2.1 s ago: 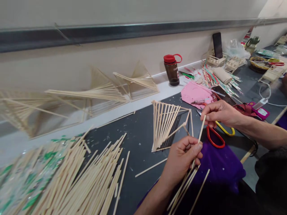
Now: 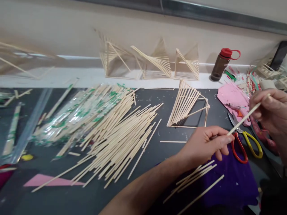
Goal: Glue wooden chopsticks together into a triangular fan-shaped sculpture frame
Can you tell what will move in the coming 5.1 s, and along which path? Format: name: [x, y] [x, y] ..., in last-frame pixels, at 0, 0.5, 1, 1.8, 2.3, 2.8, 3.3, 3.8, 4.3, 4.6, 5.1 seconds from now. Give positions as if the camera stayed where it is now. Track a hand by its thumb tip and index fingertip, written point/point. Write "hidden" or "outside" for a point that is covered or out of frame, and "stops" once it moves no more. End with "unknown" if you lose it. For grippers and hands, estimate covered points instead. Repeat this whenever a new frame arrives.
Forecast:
wooden chopstick: [248, 115] [240, 110] [244, 114] [240, 118] [238, 121] [245, 125] [227, 126] [224, 123] [223, 120] [221, 119] [219, 119]
pink hot glue gun: [241, 110] [241, 110] [241, 110] [241, 110] [241, 110] [241, 110] [241, 110] [243, 108] [262, 98] [263, 97] [267, 102]
left hand: [233, 139]/[234, 143] [221, 125]/[219, 125] [216, 120]/[211, 122] [213, 125]/[209, 128] [218, 130]/[212, 136] [215, 131]/[210, 140] [225, 139]/[221, 138] [224, 136]/[219, 135] [224, 134]/[221, 134] [225, 132]/[222, 130] [223, 130]/[221, 129]
right hand: [260, 102]/[255, 104] [267, 95]/[261, 96] [267, 112]/[264, 108] [263, 114]/[260, 113] [258, 111]/[251, 115] [272, 118]/[264, 120] [250, 108]/[245, 111] [243, 113]/[247, 115] [260, 104]/[253, 108] [265, 107]/[251, 110] [268, 110]/[256, 117]

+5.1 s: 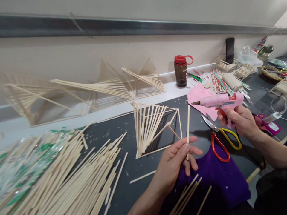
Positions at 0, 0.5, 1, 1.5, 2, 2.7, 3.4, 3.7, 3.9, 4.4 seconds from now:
wooden chopstick: [188, 131] [189, 131] [188, 131] [175, 127] [157, 120] [159, 121] [162, 122] stops
pink hot glue gun: [222, 101] [220, 104] [220, 105] [209, 99] [186, 101] [184, 101] stops
left hand: [192, 144]/[195, 140] [194, 143]/[195, 140] [192, 143]/[195, 140] [181, 142]/[187, 137] [165, 136]/[170, 130] [166, 135]/[170, 130] [168, 134]/[172, 131] [167, 134]/[172, 131] [167, 135]/[172, 131] [170, 134]/[173, 131]
right hand: [224, 109]/[220, 116] [221, 113]/[222, 122] [222, 114]/[219, 120] [209, 106]/[207, 115] [185, 106]/[188, 112] stops

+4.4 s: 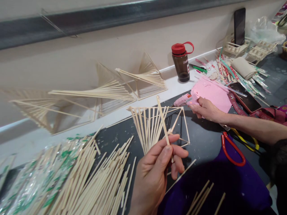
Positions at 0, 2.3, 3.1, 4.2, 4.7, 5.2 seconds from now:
wooden chopstick: [165, 128] hidden hidden [154, 123] [155, 126] [161, 127]
pink hot glue gun: [187, 99] [223, 100] stops
left hand: [173, 143]/[178, 138] [193, 157]/[194, 146] [194, 154]/[195, 144] [155, 138]/[161, 133] [154, 150]/[152, 154] [152, 147]/[151, 148]
right hand: [188, 105]/[194, 111] [229, 105]/[227, 96] [233, 116]/[228, 112] [146, 118]/[157, 120] [153, 117]/[157, 122] [178, 102]/[176, 105]

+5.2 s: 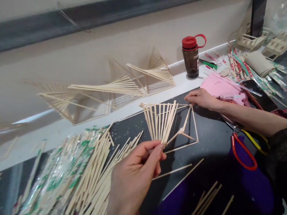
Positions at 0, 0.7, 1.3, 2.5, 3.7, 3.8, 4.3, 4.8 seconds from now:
left hand: [163, 144]/[161, 144] [166, 134]/[167, 133] [167, 133]/[169, 132] [168, 133]/[171, 133] [163, 139]/[165, 135] [157, 142]/[161, 137] [164, 150]/[167, 145] [160, 150]/[164, 141]
right hand: [186, 99]/[185, 102] [184, 104]/[181, 108] [185, 105]/[178, 105] stops

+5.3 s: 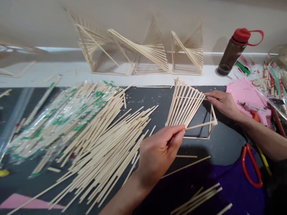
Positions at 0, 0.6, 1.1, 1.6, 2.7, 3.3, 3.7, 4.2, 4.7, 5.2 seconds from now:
left hand: [181, 131]/[187, 129] [184, 132]/[189, 129] [185, 130]/[188, 129] [186, 130]/[189, 129] [187, 131]/[188, 131] [188, 130]/[189, 130] [187, 130]/[189, 130] [187, 130]/[188, 129] [188, 131]/[190, 129] [190, 128]/[191, 126]
right hand: [207, 98]/[201, 97] [208, 98]/[201, 97] [208, 98]/[202, 96] [209, 98]/[202, 96] [206, 96]/[203, 97] [206, 96]/[202, 98] [207, 96]/[202, 98] [207, 96]/[202, 99] [232, 92]/[232, 97] [238, 144]/[238, 148]

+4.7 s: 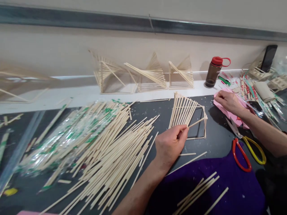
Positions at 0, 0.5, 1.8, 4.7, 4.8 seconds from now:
pink hot glue gun: [239, 111] [239, 111] [239, 111] [234, 131] [233, 132]
left hand: [185, 128]/[187, 128] [187, 128]/[188, 127] [189, 125]/[186, 121] [195, 126]/[201, 127] [195, 125]/[201, 126]
right hand: [216, 98]/[217, 102] [225, 135]/[227, 140] [221, 152]/[223, 155] [236, 148]/[243, 138] [236, 149]/[243, 140]

